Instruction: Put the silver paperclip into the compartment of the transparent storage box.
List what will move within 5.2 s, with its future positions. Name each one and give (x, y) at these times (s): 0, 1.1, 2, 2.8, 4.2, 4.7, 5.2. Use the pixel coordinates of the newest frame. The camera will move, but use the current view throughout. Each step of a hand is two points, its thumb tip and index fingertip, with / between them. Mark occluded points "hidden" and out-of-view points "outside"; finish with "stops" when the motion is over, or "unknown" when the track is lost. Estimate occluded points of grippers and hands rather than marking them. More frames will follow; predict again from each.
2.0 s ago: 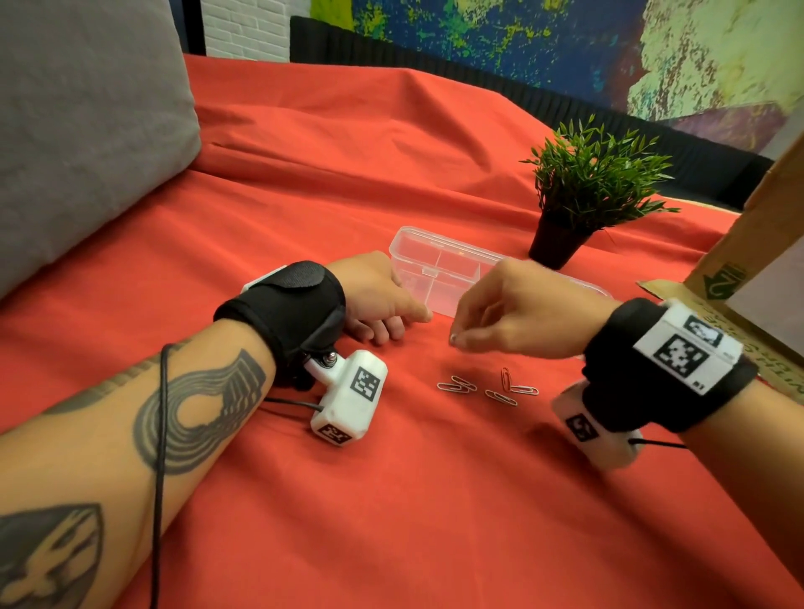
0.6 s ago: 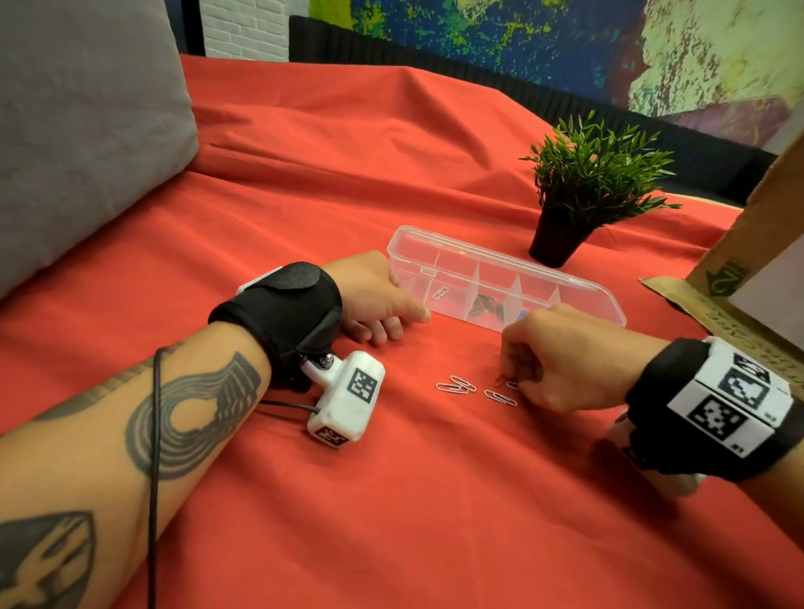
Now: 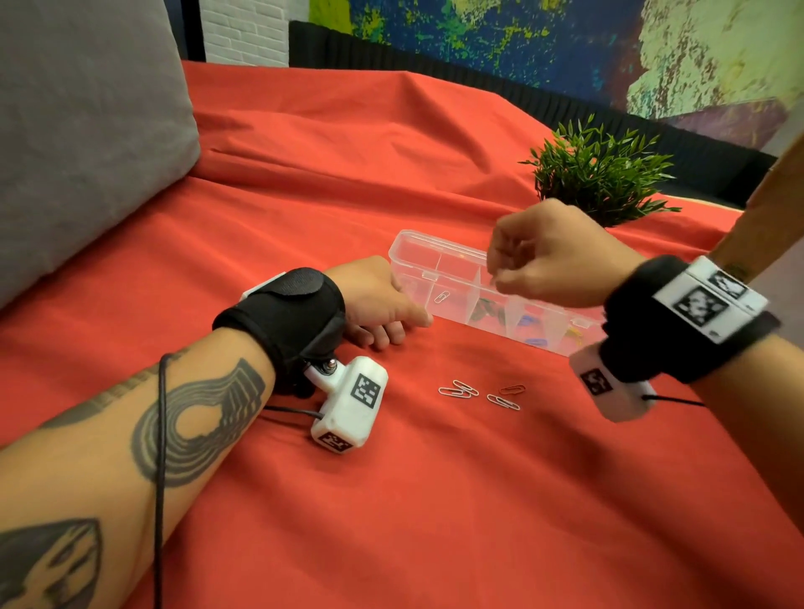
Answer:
silver paperclip: (504, 402) (493, 404) (459, 249) hidden hidden hidden hidden
silver paperclip: (454, 393) (454, 393) (454, 393) (454, 393) hidden hidden (467, 254)
right hand: (504, 283)/(506, 280) (517, 402)/(499, 402) (474, 252)/(458, 249) (463, 385)/(444, 388) (465, 391)/(441, 390) (461, 341)/(444, 344) (479, 250)/(464, 252)

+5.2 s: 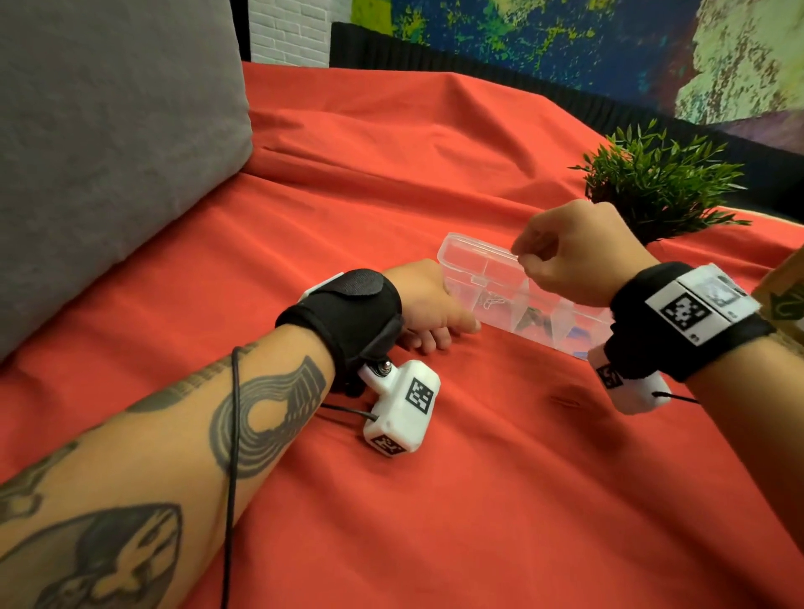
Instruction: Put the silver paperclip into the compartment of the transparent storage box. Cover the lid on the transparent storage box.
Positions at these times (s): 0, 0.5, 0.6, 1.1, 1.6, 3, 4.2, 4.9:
dark metallic paperclip: (565, 402) hidden hidden hidden (465, 261) hidden hidden hidden
transparent storage box with hinged lid: (534, 301) (534, 301) (534, 301) (534, 301) (534, 301) (542, 304) (552, 308) (548, 315)
left hand: (477, 326)/(457, 330) (480, 325)/(459, 330) (479, 325)/(459, 330) (480, 324)/(458, 331) (479, 326)/(460, 332) (470, 232)/(440, 249) (456, 202)/(432, 243) (469, 301)/(461, 259)
right hand: (533, 256)/(516, 258) (570, 406)/(551, 401) (576, 400)/(554, 398) (522, 328)/(500, 329) (488, 244)/(471, 244) (622, 288)/(619, 296) (634, 320)/(623, 295) (555, 320)/(550, 294)

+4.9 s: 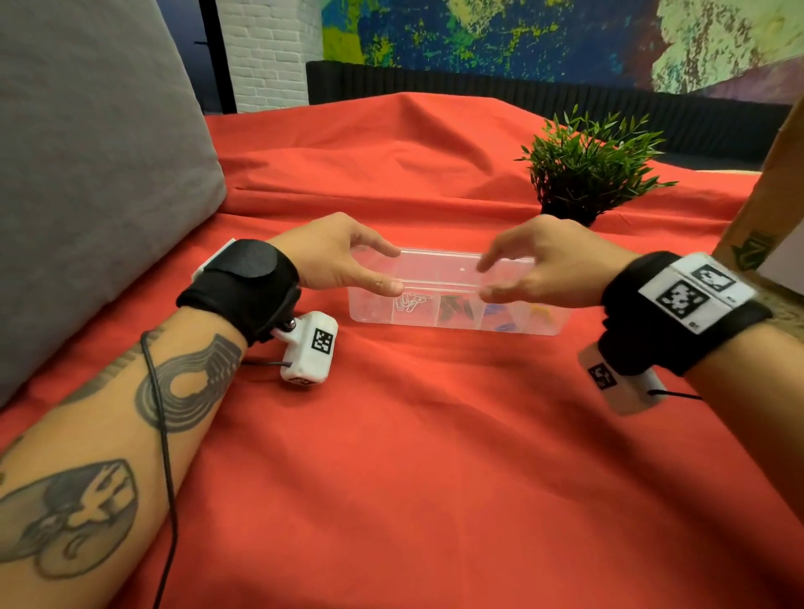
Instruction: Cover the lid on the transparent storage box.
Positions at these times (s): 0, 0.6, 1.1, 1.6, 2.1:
transparent storage box with hinged lid: (455, 289) (416, 292) (466, 291) (500, 311) (505, 314)
left hand: (404, 291)/(402, 256) (393, 306)/(398, 259) (441, 290)/(433, 252) (556, 310)/(537, 263) (535, 315)/(527, 267)
right hand: (480, 296)/(481, 275) (388, 300)/(397, 273) (545, 272)/(541, 258) (554, 312)/(554, 287) (544, 310)/(550, 283)

